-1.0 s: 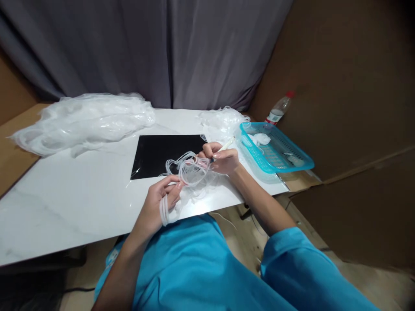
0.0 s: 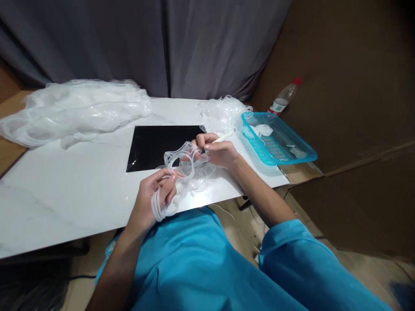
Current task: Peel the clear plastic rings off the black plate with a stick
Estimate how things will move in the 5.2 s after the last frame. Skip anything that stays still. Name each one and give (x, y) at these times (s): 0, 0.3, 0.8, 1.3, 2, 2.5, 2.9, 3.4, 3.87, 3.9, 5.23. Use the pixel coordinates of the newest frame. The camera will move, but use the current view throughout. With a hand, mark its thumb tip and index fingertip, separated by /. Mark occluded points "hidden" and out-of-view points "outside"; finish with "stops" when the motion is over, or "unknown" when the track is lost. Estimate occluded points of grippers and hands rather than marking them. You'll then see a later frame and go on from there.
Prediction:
white pen-like stick: (219, 140) (218, 142) (220, 141) (218, 142) (218, 142) (217, 144) (218, 144) (225, 168) (209, 186) (208, 187) (239, 179)
tangled bunch of thin plastic ring scraps: (187, 168) (186, 170) (188, 167) (188, 167) (189, 167) (189, 169) (187, 170) (181, 172) (181, 168) (181, 168) (179, 172)
stack of white plastic rings: (157, 206) (153, 204) (154, 203) (155, 203) (157, 203) (160, 202) (163, 203) (164, 202) (167, 204) (168, 204) (155, 208)
left hand: (178, 174)/(181, 178) (170, 170)/(175, 170) (170, 169)/(176, 171) (170, 170)/(176, 174) (171, 170)/(177, 174) (172, 171)/(175, 179) (174, 172)/(177, 180) (175, 173)/(177, 183) (177, 176)/(176, 189) (177, 176)/(176, 188) (169, 177)/(165, 171)
right hand: (206, 145)/(209, 150) (198, 150)/(201, 153) (197, 147)/(201, 149) (193, 148)/(198, 148) (191, 150)/(197, 149) (190, 148)/(197, 150) (191, 147)/(199, 150) (192, 164)/(199, 169) (178, 179)/(183, 183) (178, 179)/(183, 183) (213, 159)/(212, 165)

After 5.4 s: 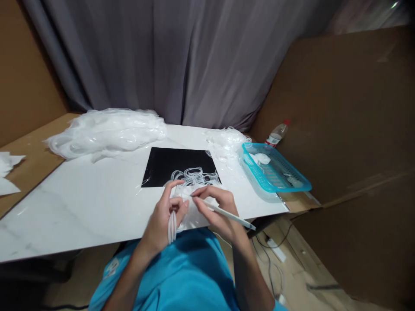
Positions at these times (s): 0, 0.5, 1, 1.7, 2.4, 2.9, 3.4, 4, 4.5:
white pen-like stick: (224, 213) (228, 223) (226, 206) (220, 192) (250, 116) (196, 193) (212, 193) (222, 184) (241, 175)
tangled bunch of thin plastic ring scraps: (193, 187) (192, 189) (186, 196) (186, 197) (228, 146) hidden hidden hidden hidden
stack of white plastic rings: (172, 227) (168, 222) (155, 220) (139, 217) (140, 214) (169, 196) (201, 187) (204, 183) (212, 180)
left hand: (189, 199)/(184, 185) (180, 193)/(182, 204) unknown
right hand: (196, 197)/(198, 204) (194, 216)/(197, 220) (203, 199)/(206, 204) (206, 200)/(206, 201) (227, 120)/(230, 125) (187, 192)/(178, 187) (206, 199)/(207, 175) (210, 194)/(211, 179) (226, 182)/(220, 173)

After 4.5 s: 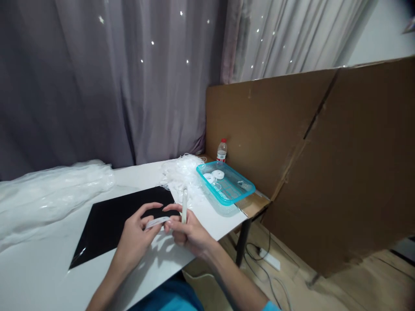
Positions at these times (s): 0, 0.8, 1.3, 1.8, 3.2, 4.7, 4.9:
white pen-like stick: (185, 206) (207, 160) (214, 154) (216, 173) (219, 166) hidden (226, 181)
stack of white plastic rings: (159, 222) (209, 168) (214, 165) (218, 176) stops
left hand: (166, 219)/(164, 206) (178, 237)/(181, 221) (181, 240)/(185, 227) (181, 240)/(187, 232) (181, 241)/(188, 237) (180, 243)/(187, 241) (181, 244)/(187, 241)
right hand: (166, 221)/(166, 210) (209, 167)/(208, 166) (215, 160)/(213, 158) (219, 173)/(218, 171) (219, 172)/(221, 174) unknown

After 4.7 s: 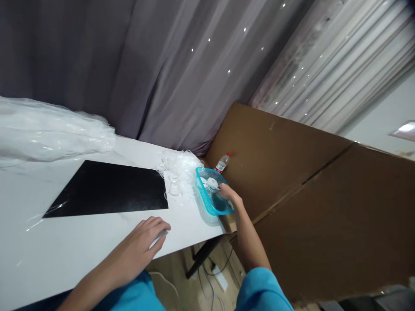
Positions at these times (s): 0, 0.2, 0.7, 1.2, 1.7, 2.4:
white pen-like stick: hidden (216, 191) (216, 188) (216, 185) (193, 159) (181, 187)

